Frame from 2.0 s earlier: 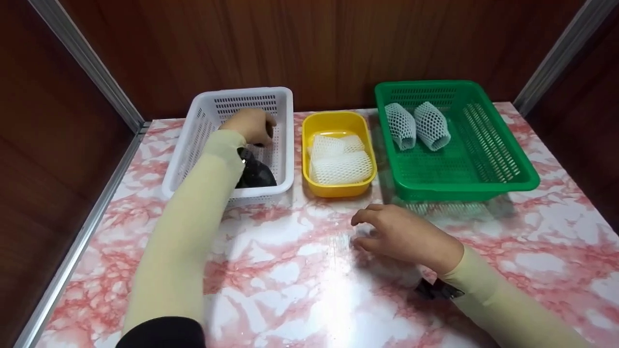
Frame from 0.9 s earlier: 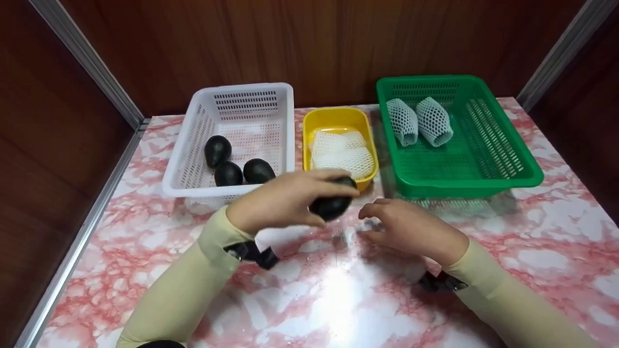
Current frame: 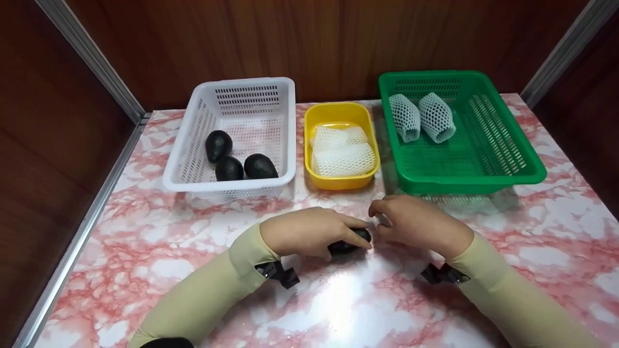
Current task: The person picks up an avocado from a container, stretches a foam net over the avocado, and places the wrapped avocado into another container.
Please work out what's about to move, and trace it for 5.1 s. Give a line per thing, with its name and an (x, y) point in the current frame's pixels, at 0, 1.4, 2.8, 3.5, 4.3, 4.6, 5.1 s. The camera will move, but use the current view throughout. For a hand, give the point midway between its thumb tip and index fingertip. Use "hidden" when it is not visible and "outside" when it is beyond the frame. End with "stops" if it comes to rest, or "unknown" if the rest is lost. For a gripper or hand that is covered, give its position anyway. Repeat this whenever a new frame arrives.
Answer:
white foam net sleeve: (332, 138) (332, 138) (332, 138) (334, 134) (325, 111) (324, 101) (325, 94)
left hand: (354, 249) (338, 207) (351, 127) (343, 127) (339, 92) (338, 81) (340, 70)
right hand: (378, 224) (351, 244) (364, 241) stops

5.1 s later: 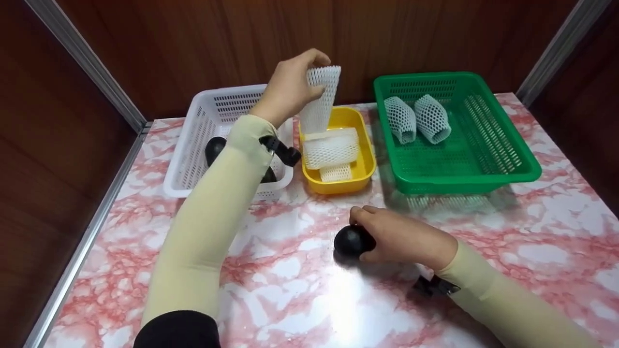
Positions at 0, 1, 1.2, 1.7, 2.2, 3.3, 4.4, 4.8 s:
dark avocado: (354, 242) (353, 241) (354, 241) (353, 240) (354, 240) (353, 238) (342, 231) (343, 230)
white foam net sleeve: (319, 99) hidden hidden (308, 241) (304, 241) (313, 234) (317, 239) (317, 230)
left hand: (334, 75) (326, 213) (326, 231) (321, 220) (313, 221) (323, 232) (336, 230) (335, 221)
right hand: (363, 240) (363, 239) (364, 239) (363, 239) (363, 240) (362, 236) (347, 229) (347, 229)

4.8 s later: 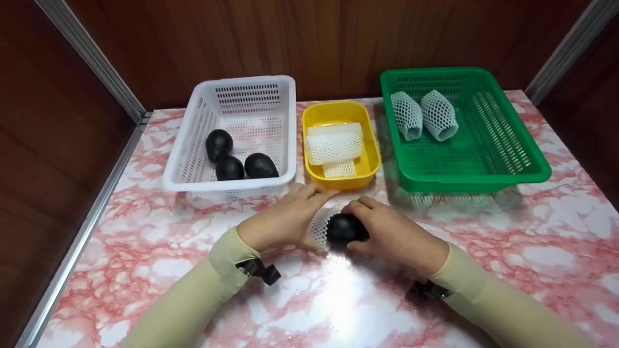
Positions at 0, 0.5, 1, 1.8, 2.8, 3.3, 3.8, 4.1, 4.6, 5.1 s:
white foam net sleeve: (320, 228) (327, 228) (336, 226) (336, 226) (347, 224) (339, 225) (344, 225) (346, 222) (352, 225) (348, 229)
left hand: (338, 219) (339, 231) (352, 230) (338, 230) (356, 228) (333, 228) (338, 233) (347, 228) (356, 225) (351, 220)
right hand: (350, 227) (351, 226) (356, 222) (364, 222) (367, 222) (370, 223) (374, 220) (373, 216) (385, 226) (354, 212)

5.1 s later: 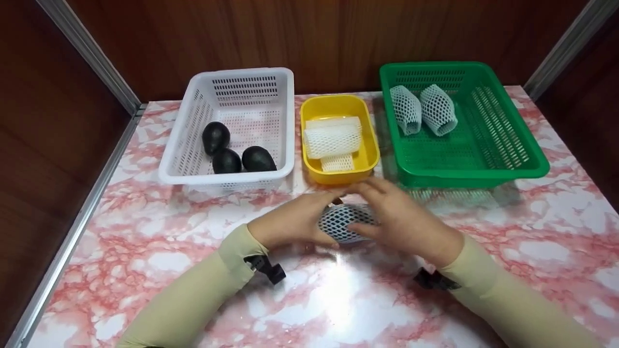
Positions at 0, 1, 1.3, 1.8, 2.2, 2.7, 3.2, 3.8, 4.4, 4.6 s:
dark avocado: (346, 223) (346, 223) (344, 224) (343, 227) (355, 213) (387, 172) (401, 159) (396, 160) (364, 200) (351, 208)
white foam net sleeve: (346, 223) (346, 223) (342, 224) (339, 227) (351, 212) (387, 173) (401, 159) (396, 160) (361, 198) (347, 208)
left hand: (349, 215) (350, 222) (346, 224) (331, 228) (331, 223) (330, 226) (330, 224) (331, 224) (333, 220) (336, 214)
right hand: (353, 206) (360, 221) (344, 223) (345, 228) (352, 211) (394, 157) (405, 144) (404, 144) (364, 196) (351, 210)

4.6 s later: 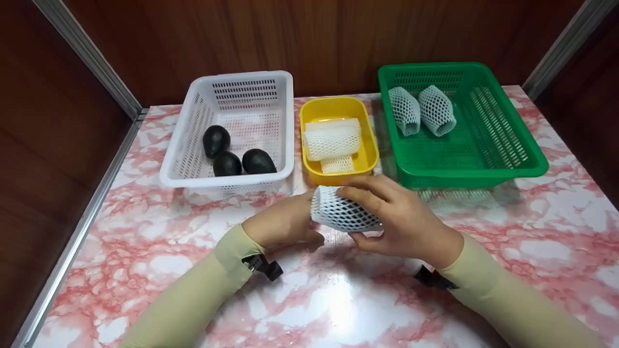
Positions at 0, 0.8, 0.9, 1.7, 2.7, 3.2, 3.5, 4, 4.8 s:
dark avocado: (350, 209) (354, 203) (356, 200) (404, 112) (462, 72) (463, 83) (459, 89) (459, 94) (455, 103)
white foam net sleeve: (346, 209) (351, 202) (353, 200) (401, 111) (461, 73) (462, 84) (458, 90) (457, 94) (455, 103)
right hand: (350, 210) (354, 203) (357, 198) (403, 111) (466, 63) (468, 74) (466, 79) (465, 90) (464, 104)

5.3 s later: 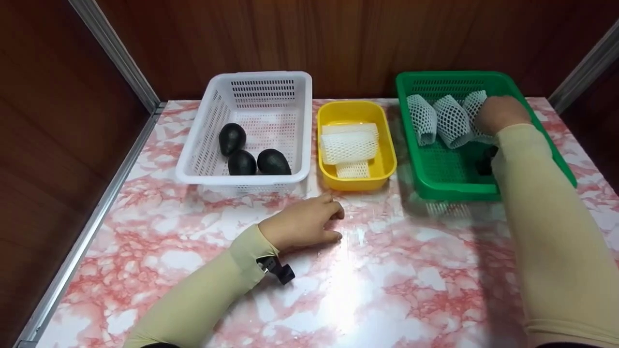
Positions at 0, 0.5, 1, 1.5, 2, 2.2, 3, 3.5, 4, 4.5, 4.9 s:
left hand: (346, 224) (345, 224) (345, 225) (345, 226) (345, 226) (345, 226) (345, 226) (344, 228) (347, 209) (294, 127) (263, 115)

